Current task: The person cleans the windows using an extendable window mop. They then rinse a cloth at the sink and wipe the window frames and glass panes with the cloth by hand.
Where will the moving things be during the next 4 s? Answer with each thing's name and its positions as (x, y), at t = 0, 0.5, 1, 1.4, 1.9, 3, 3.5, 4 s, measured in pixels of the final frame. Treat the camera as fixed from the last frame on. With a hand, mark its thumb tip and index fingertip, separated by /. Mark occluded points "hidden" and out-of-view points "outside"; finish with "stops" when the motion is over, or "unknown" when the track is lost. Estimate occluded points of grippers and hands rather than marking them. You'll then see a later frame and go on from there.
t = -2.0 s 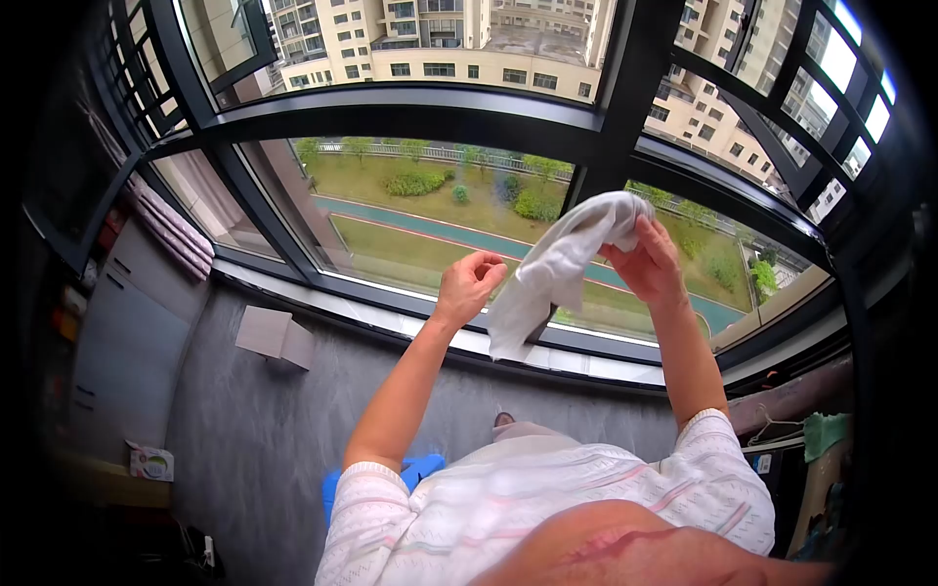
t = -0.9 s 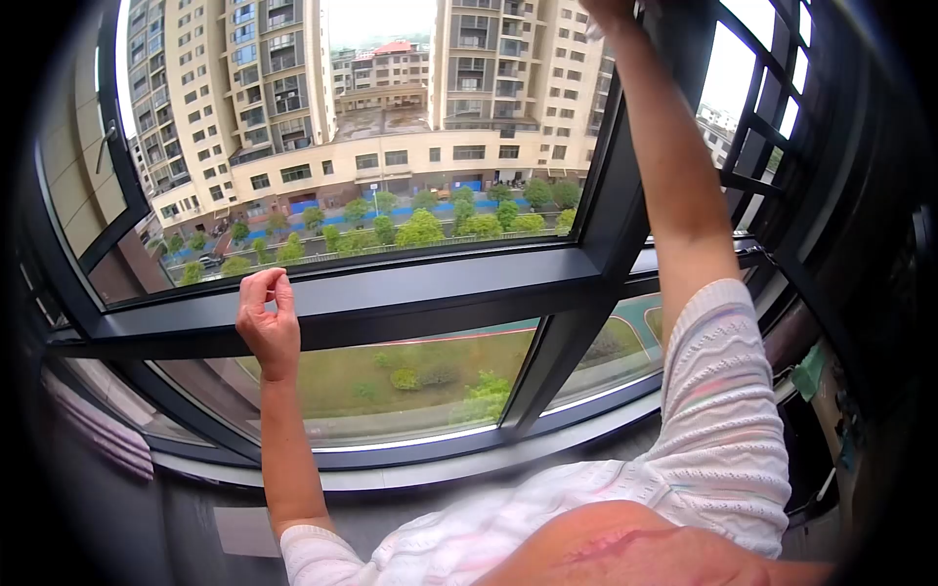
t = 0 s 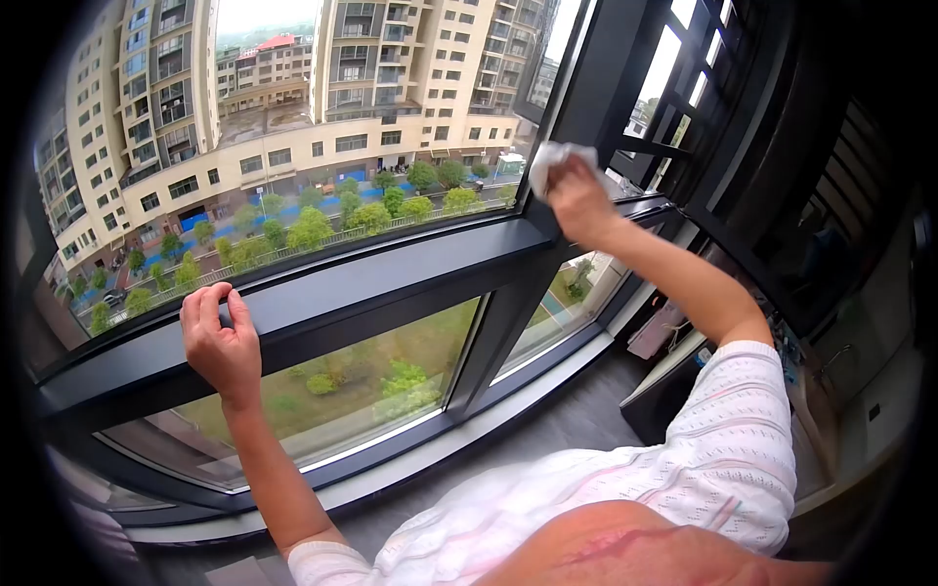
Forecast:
white cloth: (560, 166) (599, 76) (591, 123) (524, 237) (263, 294) (92, 373) hidden (83, 392)
left hand: (229, 295)/(226, 288) (228, 294)/(226, 290) (225, 292)/(223, 287) (228, 293)/(227, 291) (208, 296)/(211, 287) (89, 414)/(91, 395) unknown
right hand: (555, 199)/(549, 182) (589, 100)/(583, 92) (576, 139)/(564, 131) (528, 228)/(521, 223) (258, 337)/(259, 331) (118, 399)/(110, 393) unknown

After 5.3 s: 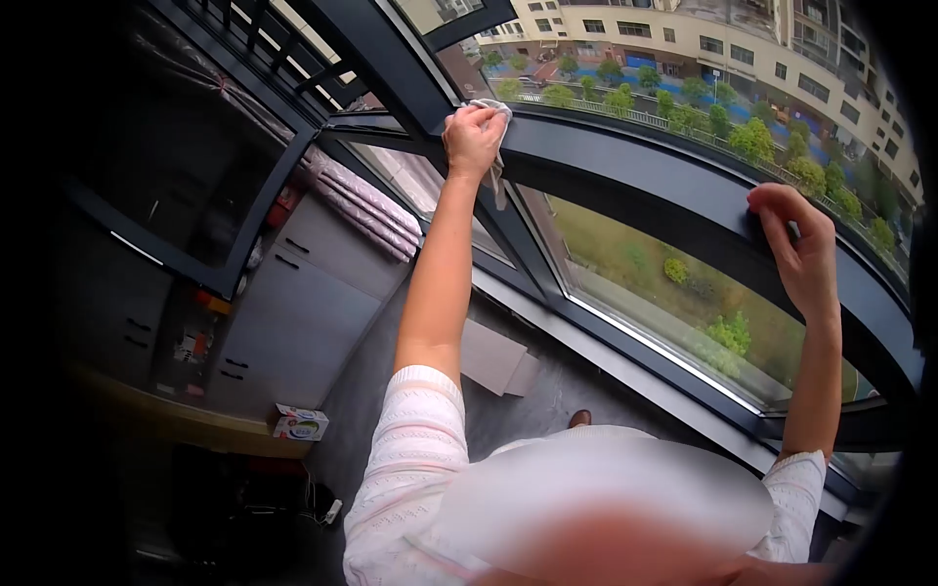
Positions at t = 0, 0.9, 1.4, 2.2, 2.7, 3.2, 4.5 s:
white cloth: (495, 129) (433, 111) (449, 99) outside (735, 144) (735, 144) (613, 406)
left hand: (505, 118)/(494, 111) (424, 56)/(420, 53) (440, 68)/(436, 61) unknown
right hand: (766, 209)/(760, 197) (777, 219)/(768, 212) (774, 223)/(770, 214) (763, 239)/(759, 227) (886, 302)/(894, 284) (832, 318)/(845, 278) (679, 492)/(677, 484)

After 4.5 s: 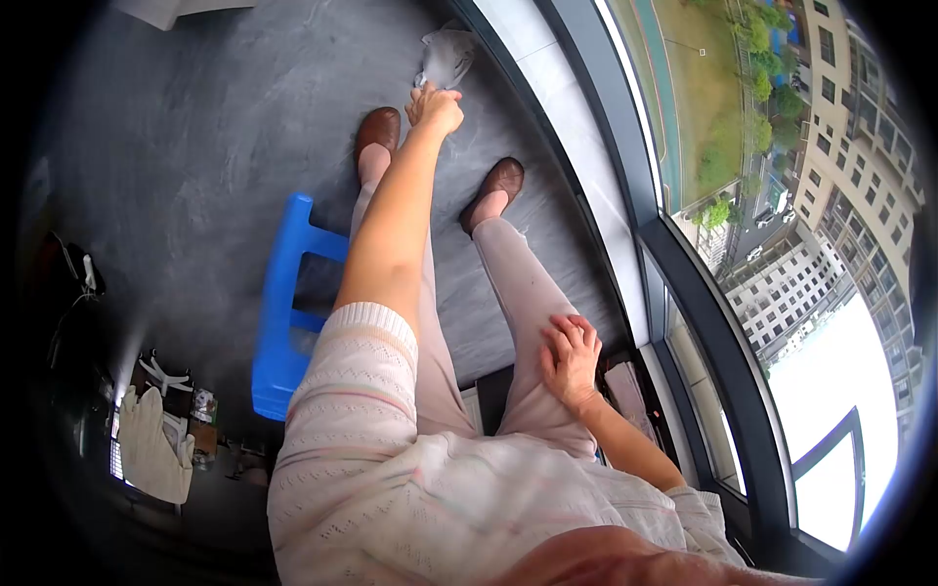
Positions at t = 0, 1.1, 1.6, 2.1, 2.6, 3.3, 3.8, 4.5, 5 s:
white cloth: (446, 59) (499, 482) (590, 447) (571, 423) (591, 424) (494, 470) (319, 430) (347, 508) hidden
blue plastic stool: (296, 308) (296, 308) (317, 334) (321, 323) (404, 224) (482, 197) stops
left hand: (447, 112)/(458, 98) (482, 476)/(503, 441) (368, 414)/(354, 374) (359, 397)/(351, 351) (547, 324)/(552, 266) (498, 455)/(499, 444) (306, 421)/(315, 415) (333, 509)/(336, 487) unknown
right hand: (546, 352)/(547, 332) (539, 466)/(539, 438) (610, 458)/(604, 449) (591, 436)/(586, 433) (598, 436)/(593, 436) (517, 472)/(514, 468) (479, 481)/(478, 474) outside unknown

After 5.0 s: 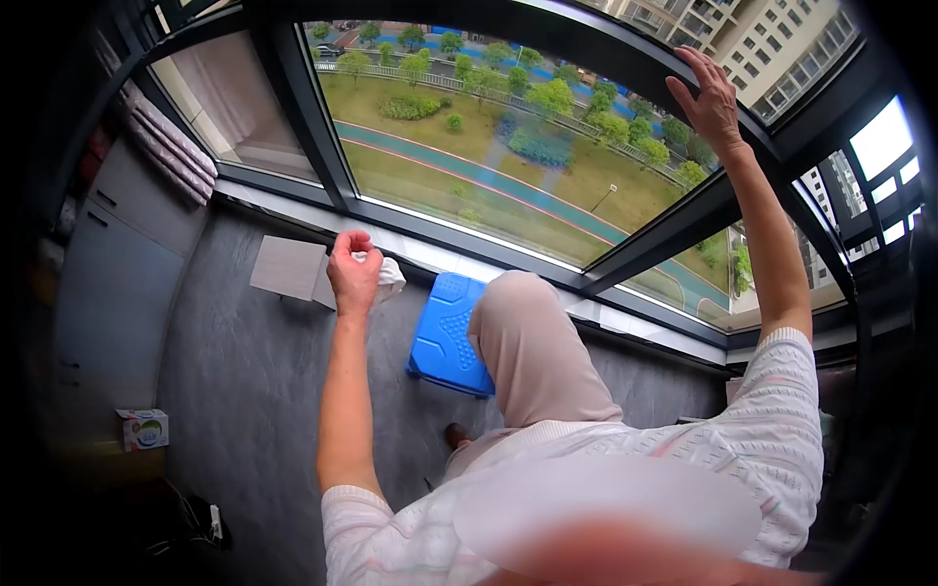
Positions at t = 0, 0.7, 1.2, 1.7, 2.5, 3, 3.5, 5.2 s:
white cloth: (384, 277) (445, 28) (418, 32) (395, 37) outside hidden hidden hidden
left hand: (373, 246)/(368, 240) (432, 3)/outside (429, 5)/outside (441, 7)/outside outside unknown
right hand: (670, 78)/(679, 48) (663, 86)/(669, 60) (669, 84)/(674, 59) (659, 94)/(665, 53) (652, 70)/(643, 54) unknown

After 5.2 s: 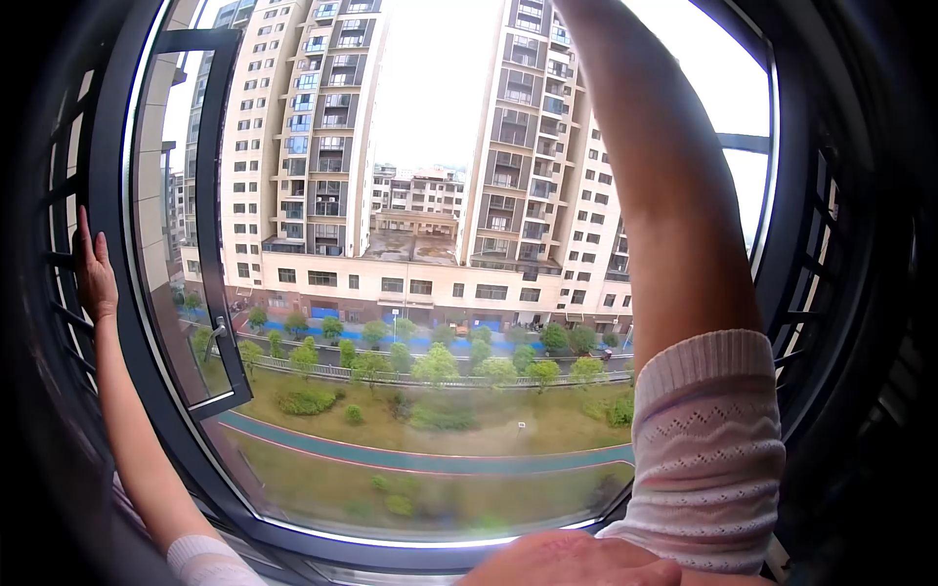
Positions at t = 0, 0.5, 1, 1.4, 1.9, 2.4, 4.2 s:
white cloth: hidden hidden hidden (772, 110) outside hidden hidden

